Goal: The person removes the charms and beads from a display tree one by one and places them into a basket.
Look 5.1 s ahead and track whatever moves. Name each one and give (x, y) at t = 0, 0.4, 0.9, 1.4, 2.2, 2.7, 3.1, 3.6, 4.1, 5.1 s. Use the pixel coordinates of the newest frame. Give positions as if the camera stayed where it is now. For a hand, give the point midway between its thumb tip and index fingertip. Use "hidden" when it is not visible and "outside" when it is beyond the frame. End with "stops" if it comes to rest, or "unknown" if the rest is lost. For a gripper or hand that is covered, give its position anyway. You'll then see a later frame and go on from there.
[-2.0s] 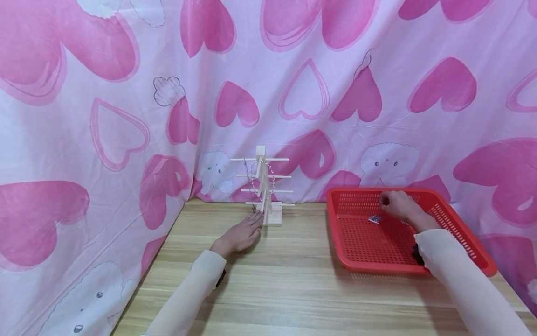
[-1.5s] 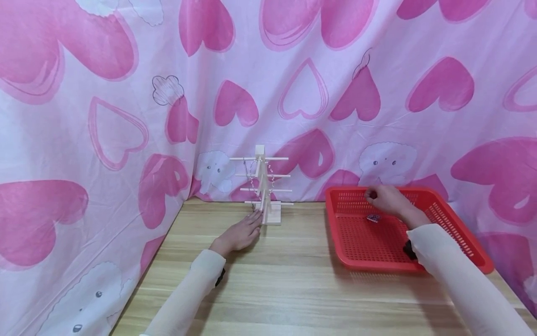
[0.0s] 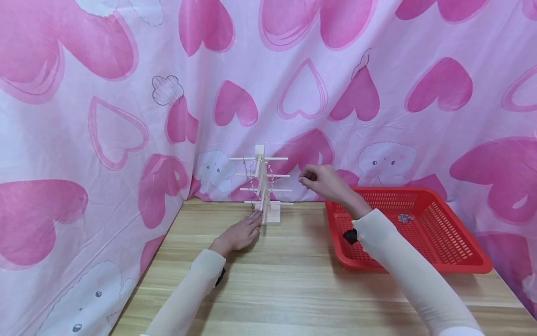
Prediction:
right hand: (301, 182) (289, 174) (275, 165) (266, 162) (262, 163) (262, 163) (261, 163) (259, 166) (258, 168) (254, 170)

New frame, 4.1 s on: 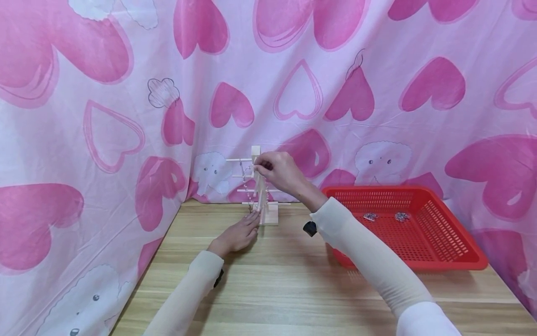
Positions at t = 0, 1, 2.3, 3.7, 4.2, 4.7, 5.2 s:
white beaded bracelet: (255, 185) (252, 188) (261, 184) (284, 177) (302, 172) (324, 168) (344, 167)
right hand: (254, 168) (250, 171) (266, 163) (289, 152) (307, 148) (331, 143) (352, 141)

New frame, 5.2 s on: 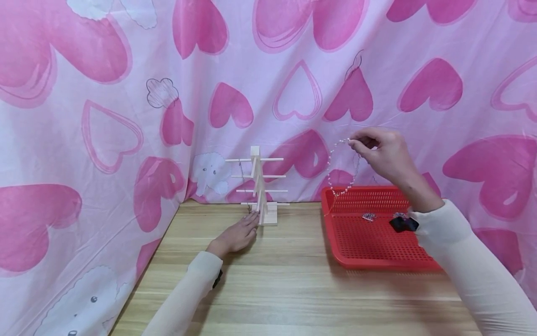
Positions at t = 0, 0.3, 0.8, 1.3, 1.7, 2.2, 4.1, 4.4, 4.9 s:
white beaded bracelet: (343, 167) (352, 164) (358, 171) (353, 189) (350, 204) (353, 215) hidden hidden (383, 225)
right hand: (352, 141) (362, 138) (369, 148) (362, 170) (357, 187) (360, 201) unknown

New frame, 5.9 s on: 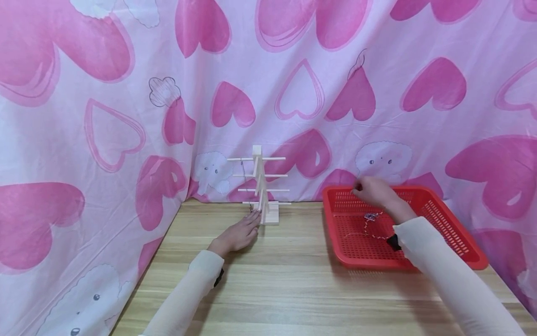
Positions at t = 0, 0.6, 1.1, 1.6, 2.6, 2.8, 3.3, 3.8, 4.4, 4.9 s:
left hand: (259, 223) (259, 223) (259, 223) (260, 223) (259, 223) (260, 223) (260, 223) (257, 214) (241, 176) (241, 165)
right hand: (355, 193) (308, 194) (280, 202) (267, 209) (267, 226) stops

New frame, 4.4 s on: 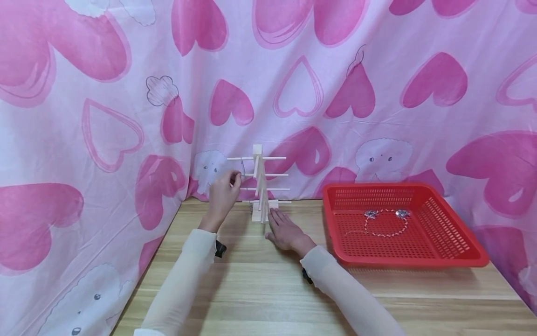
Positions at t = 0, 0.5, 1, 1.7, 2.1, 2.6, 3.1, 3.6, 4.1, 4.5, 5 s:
thin metal chain necklace: (246, 183) (246, 183) (245, 184) (244, 185) (243, 184) (240, 185) (229, 184) (230, 187) (227, 188) (232, 189) (230, 193)
left hand: (240, 175) (240, 164) (243, 163) (239, 163) (238, 162) (234, 161) (222, 158) stops

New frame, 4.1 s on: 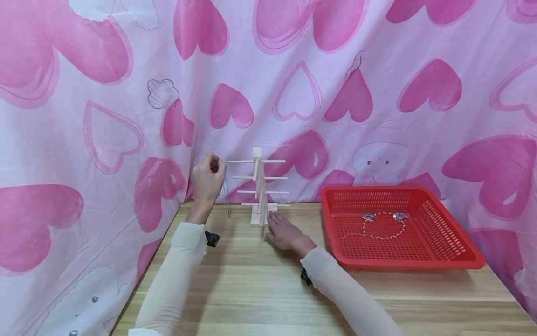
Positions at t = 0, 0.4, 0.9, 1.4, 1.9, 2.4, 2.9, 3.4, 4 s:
thin metal chain necklace: (227, 190) (231, 191) (230, 195) (238, 196) (247, 200) (263, 192) (285, 185) (305, 184) (324, 185)
left hand: (220, 161) (220, 162) (223, 163) (229, 165) (241, 163) (261, 155) (287, 145) (315, 143) (337, 142)
right hand: (266, 226) (271, 220) (279, 211) (302, 201) (335, 195) (376, 194) (416, 205) (438, 213) (441, 217)

